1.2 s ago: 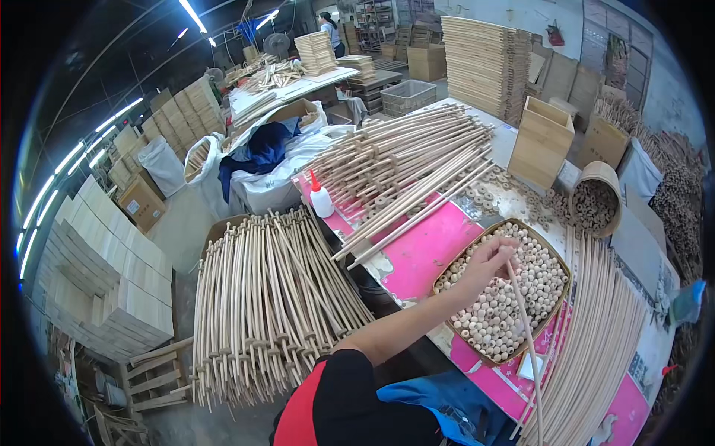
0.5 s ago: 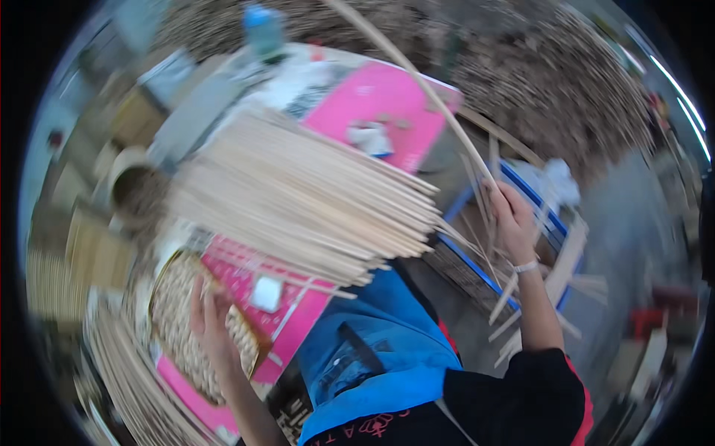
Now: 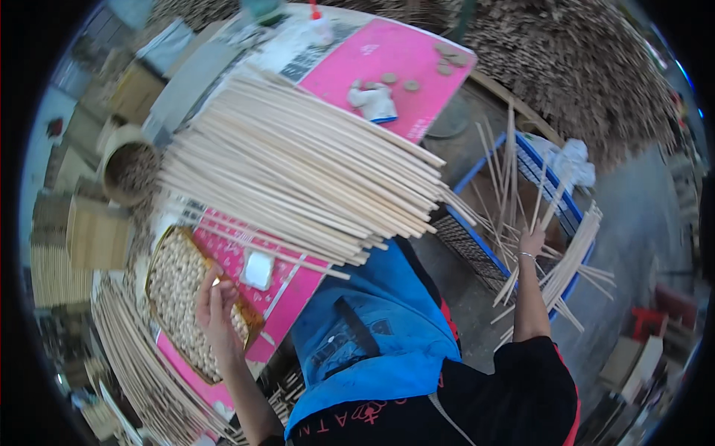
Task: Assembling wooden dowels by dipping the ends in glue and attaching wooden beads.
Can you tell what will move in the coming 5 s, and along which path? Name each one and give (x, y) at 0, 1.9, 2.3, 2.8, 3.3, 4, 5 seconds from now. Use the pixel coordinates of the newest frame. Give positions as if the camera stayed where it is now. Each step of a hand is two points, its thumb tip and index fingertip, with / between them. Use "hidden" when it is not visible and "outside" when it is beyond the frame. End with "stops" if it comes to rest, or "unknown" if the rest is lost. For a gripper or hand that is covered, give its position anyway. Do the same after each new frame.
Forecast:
long wooden dowel: hidden (208, 195) (236, 167) (242, 180) (257, 178) (303, 210) (285, 253)
round wooden bead: hidden (227, 302) (226, 297) (232, 278) (234, 282) (221, 267) (163, 250)
left hand: (214, 289)/(212, 272) (229, 305)/(225, 294) (228, 302)/(225, 290) (233, 286)/(230, 269) (236, 290)/(233, 274) (231, 271)/(219, 249) (145, 251)/(142, 227)
right hand: (526, 229)/(536, 222) (224, 272)/(228, 265) (240, 244)/(245, 242) (230, 206)/(234, 212) (237, 217)/(241, 221) (276, 221)/(271, 220) (431, 250)/(427, 244)

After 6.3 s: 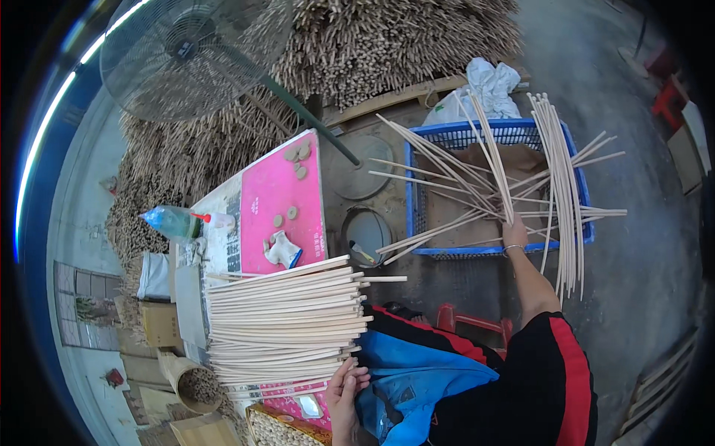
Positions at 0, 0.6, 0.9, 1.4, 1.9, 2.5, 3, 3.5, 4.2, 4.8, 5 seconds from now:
long wooden dowel: (497, 169) (527, 176) hidden hidden hidden hidden hidden hidden hidden hidden hidden
long wooden dowel: hidden hidden hidden hidden hidden (231, 394) (231, 371) (242, 381) (252, 380) (260, 403) (262, 400)
round wooden bead: (469, 91) (505, 95) hidden hidden hidden hidden hidden hidden hidden hidden hidden
round wooden bead: hidden hidden hidden hidden hidden (326, 426) (327, 410) (326, 389) (335, 383) (337, 386) (329, 378)
left hand: (353, 376)/(350, 359) (345, 391)/(341, 376) (328, 399)/(324, 383) (308, 438)/(302, 433) outside/(297, 443) outside/(306, 445) (310, 444)/(303, 436) (298, 432)/(295, 423) (293, 429)/(293, 418) (292, 428)/(292, 419) (286, 426)/(284, 417)
right hand: (505, 227)/(516, 214) (527, 220)/(539, 204) (371, 277)/(361, 263) (317, 337)/(313, 330) (260, 390)/(264, 379) (284, 416)/(285, 411) (283, 401)/(284, 396) (254, 400)/(260, 399) (262, 393)/(268, 393) (275, 409)/(280, 407) (275, 398)/(278, 398)

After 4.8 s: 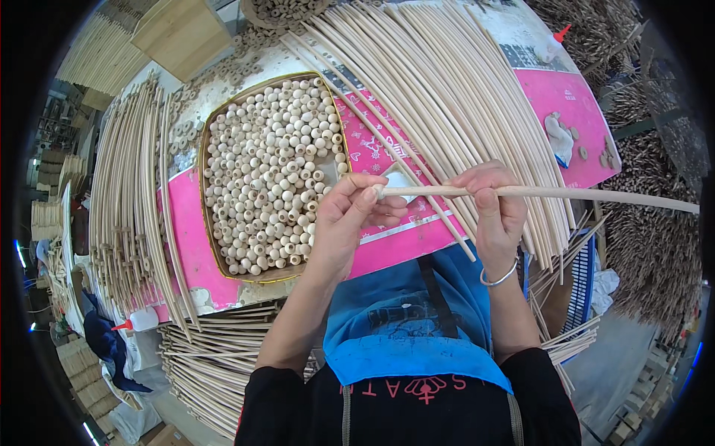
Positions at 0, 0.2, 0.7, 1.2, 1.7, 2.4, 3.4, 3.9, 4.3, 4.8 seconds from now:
long wooden dowel: (534, 192) (546, 203) (553, 252) (531, 276) (542, 305) stops
wooden dowel with bead tip: hidden hidden hidden hidden hidden hidden hidden hidden (574, 341) (559, 228)
round wooden bead: (378, 192) (381, 177) (350, 75) (561, 224) (605, 281) (605, 281) (605, 281) (605, 281) hidden hidden
bunch of bead-tipped dowels: (549, 360) (549, 360) (549, 360) (549, 360) (549, 360) (546, 360) (537, 357) (542, 351) (546, 345) (546, 345)
left hand: (370, 185)/(385, 179) (384, 180)/(394, 168) (417, 83)/(412, 60) (631, 127)/(621, 105) (574, 241)/(575, 225) (552, 198)/(546, 182) (516, 183)/(512, 169) (498, 180)/(497, 166) (514, 174)/(510, 160) (584, 102)/(587, 108)
right hand: (480, 190)/(469, 189) (500, 190)/(484, 185) (561, 297)/(582, 280) (519, 326)/(513, 319) (534, 328)/(539, 331) (530, 351)/(538, 356) (524, 356)/(524, 356) (525, 361)/(527, 361) (541, 354)/(543, 355) (532, 316)/(536, 309)

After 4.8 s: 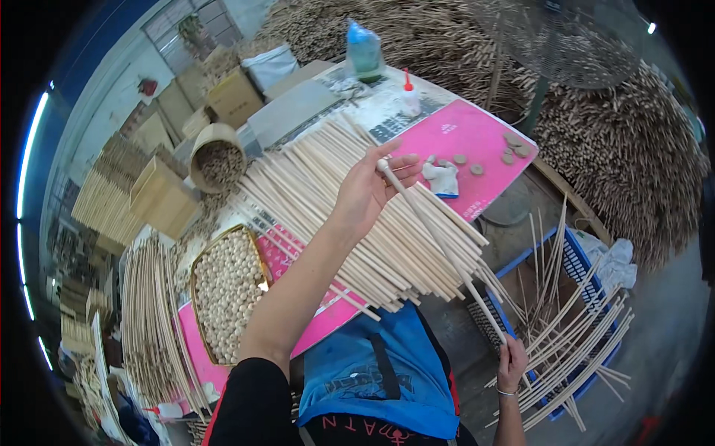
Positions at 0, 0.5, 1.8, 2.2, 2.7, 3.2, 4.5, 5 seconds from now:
wooden dowel with bead tip: (449, 254) (403, 273) (381, 275) (384, 266) (553, 278) (568, 348) hidden hidden
long wooden dowel: hidden hidden hidden hidden hidden hidden (336, 211) (318, 207)
left hand: (373, 146)/(398, 142) (309, 172)/(330, 183) (303, 189)/(314, 166) (305, 182)/(313, 157) (347, 203)/(347, 178) (319, 253)/(321, 236) (262, 291)/(262, 284) (263, 300)/(266, 289)
right hand: (503, 345)/(505, 336) (480, 350)/(476, 340) (462, 354)/(454, 355) (457, 362)/(455, 360) (523, 339)/(512, 336) (559, 349)/(563, 350) (300, 266)/(304, 263) (301, 279)/(303, 276)

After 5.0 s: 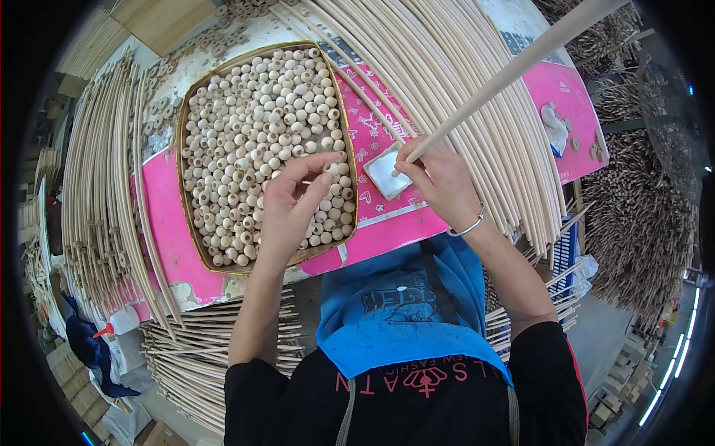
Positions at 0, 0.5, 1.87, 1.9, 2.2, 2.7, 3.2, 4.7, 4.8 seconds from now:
long wooden dowel: (486, 91) (513, 92) (542, 187) (539, 188) (503, 192) (467, 203) (531, 279) hidden hidden
round wooden bead: (332, 169) (338, 164) (384, 162) (381, 158) (368, 127) (350, 94) (592, 216) hidden hidden
left hand: (328, 178)/(334, 159) (335, 167)/(343, 153) (394, 172)/(392, 148) (402, 168)/(397, 142) (386, 131)/(381, 104) (327, 82)/(340, 68) (514, 164)/(511, 133) (310, 153)/(305, 142) (313, 152)/(308, 139)
right hand: (402, 164)/(406, 160) (423, 154)/(424, 151) (456, 165)/(450, 160) (454, 164)/(448, 160) (492, 227)/(493, 201) (517, 272)/(517, 263) (511, 300)/(509, 295) (516, 182)/(523, 179) (523, 179)/(528, 173)

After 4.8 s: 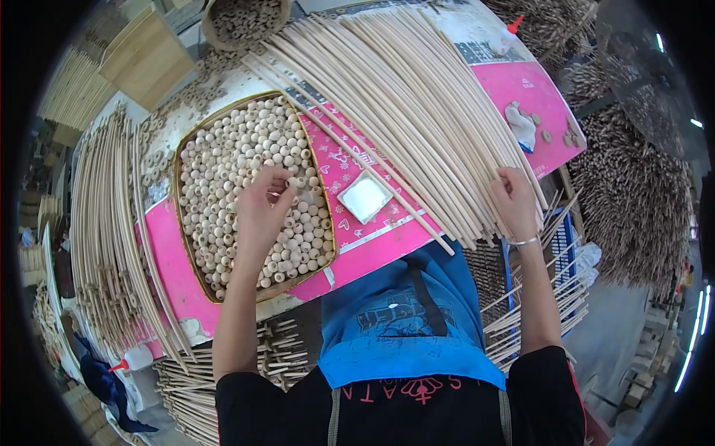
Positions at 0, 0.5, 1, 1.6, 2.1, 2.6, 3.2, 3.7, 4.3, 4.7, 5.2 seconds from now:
long wooden dowel: (475, 117) (476, 106) (480, 119) (513, 132) (511, 154) (506, 171) (502, 202) (444, 202) (436, 233) (546, 229) (539, 277)
round wooden bead: (293, 183) (299, 206) (302, 207) (336, 195) (356, 198) (357, 201) (360, 177) (316, 150) (313, 132) hidden hidden
left hand: (293, 189)/(288, 178) (299, 211)/(300, 195) (303, 214)/(302, 196) (338, 201)/(339, 185) (356, 207)/(356, 187) (355, 206)/(358, 190) (360, 183)/(368, 165) (334, 151)/(328, 125) (293, 114)/(307, 104) (455, 105)/(443, 65) (406, 165)/(405, 144)
right hand: (496, 182)/(500, 175) (392, 167)/(395, 161) (388, 174)/(392, 169) (476, 137)/(464, 139) (482, 155)/(463, 156) (470, 172)/(457, 171) (480, 193)/(469, 185) (497, 253)/(507, 232) (495, 289)/(490, 284) (525, 297)/(514, 296) (562, 258)/(568, 253)

